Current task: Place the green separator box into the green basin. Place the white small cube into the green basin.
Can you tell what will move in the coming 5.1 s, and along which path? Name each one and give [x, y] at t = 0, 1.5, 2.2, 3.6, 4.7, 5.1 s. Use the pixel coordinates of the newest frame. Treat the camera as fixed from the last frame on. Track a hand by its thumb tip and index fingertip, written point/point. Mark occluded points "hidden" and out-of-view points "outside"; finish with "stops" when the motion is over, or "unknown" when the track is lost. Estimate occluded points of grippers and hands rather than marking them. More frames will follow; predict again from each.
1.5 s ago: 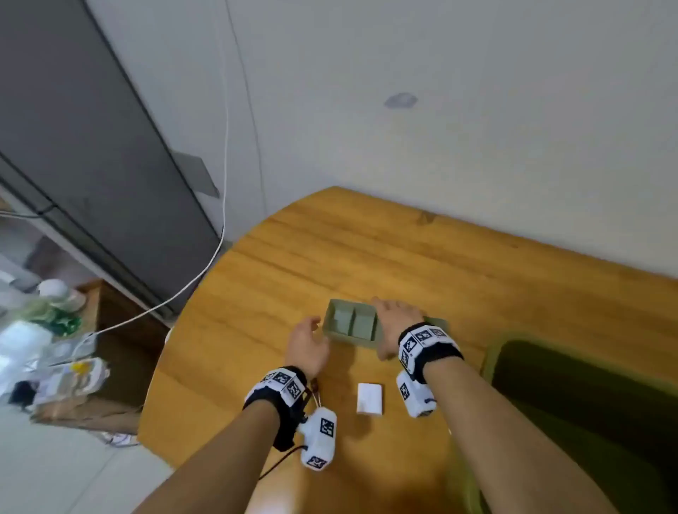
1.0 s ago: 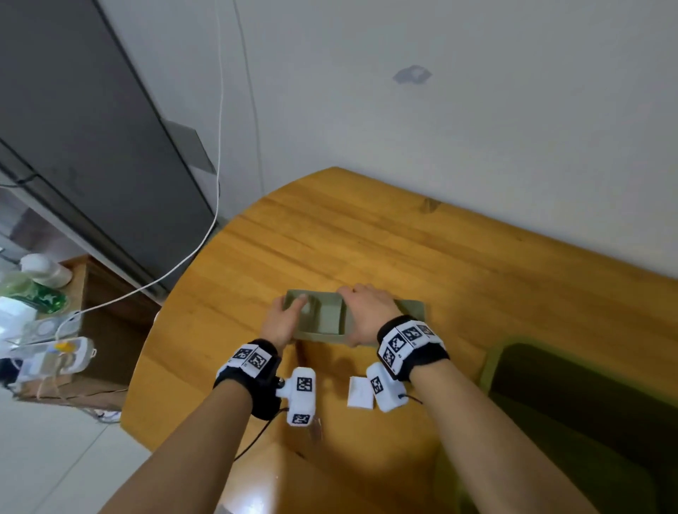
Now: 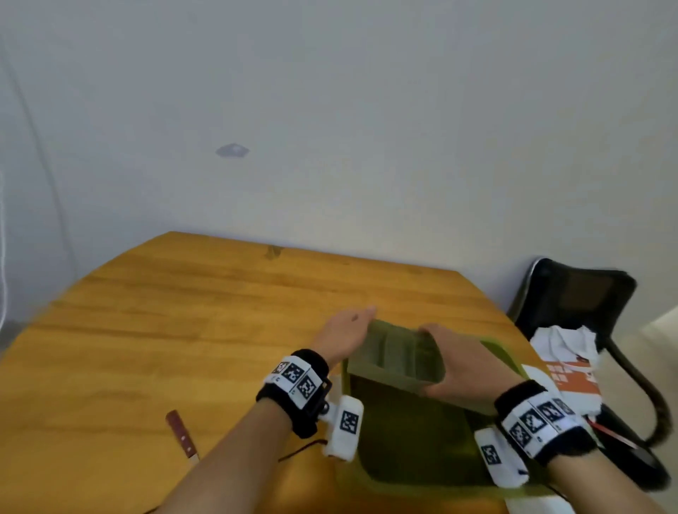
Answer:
green separator box: [418, 366] [378, 396] [383, 392] stops
small white cube: hidden hidden [259, 437] [362, 430] [354, 434] [354, 434]
left hand: [376, 306]/[373, 316] [346, 315]/[360, 326] [274, 415]/[246, 403] [356, 338]/[344, 335] [246, 370]/[249, 367] [208, 450]/[201, 477]
right hand: [415, 394]/[412, 335] [390, 400]/[394, 378] [367, 329]/[383, 350] [372, 446]/[365, 423] [366, 406]/[370, 407] [378, 349]/[373, 355]

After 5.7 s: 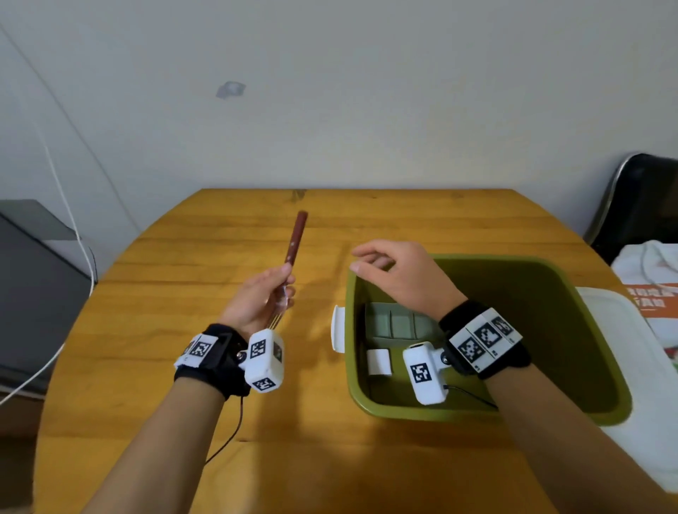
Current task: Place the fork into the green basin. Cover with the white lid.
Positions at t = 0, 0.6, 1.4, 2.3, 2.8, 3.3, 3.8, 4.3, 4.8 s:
fork with red-brown handle: [289, 265] [417, 248] [422, 367] [434, 369] stops
white lid: [638, 371] [638, 371] [638, 371] [638, 371] [638, 371] [640, 383] [641, 382] outside [535, 290]
left hand: [289, 267]/[287, 277] [393, 246]/[394, 257] [363, 269]/[360, 263] [400, 247]/[384, 234] [498, 258]/[483, 262] [495, 261]/[481, 255] [495, 264]/[481, 253] [496, 260]/[488, 254] [364, 197]/[383, 207]
right hand: [356, 264]/[353, 254] [420, 235]/[415, 234] [435, 367]/[435, 362] [466, 278]/[461, 284] [638, 248]/[620, 261] [592, 347]/[606, 349] [608, 336]/[628, 344] outside [507, 288]/[504, 263]

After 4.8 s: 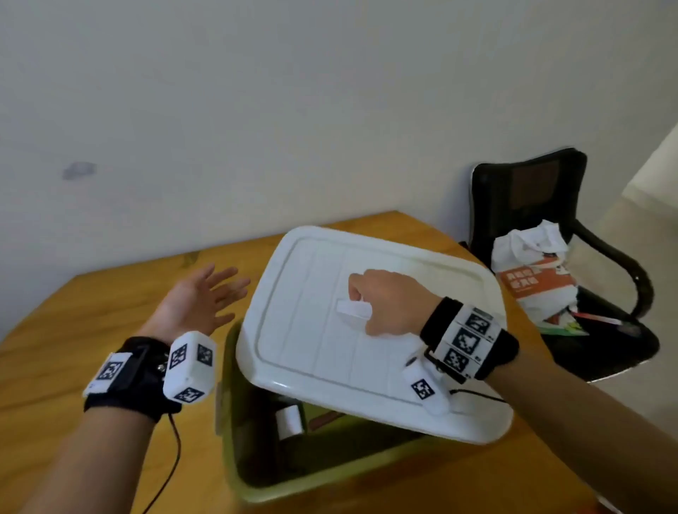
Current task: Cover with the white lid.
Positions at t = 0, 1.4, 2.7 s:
white lid: [373, 326] [344, 379] [343, 377]
left hand: [217, 264]/[243, 269] [242, 360]/[240, 377] [243, 362]/[233, 370]
right hand: [364, 323]/[359, 299] [341, 372]/[330, 348] [429, 329]/[459, 314]

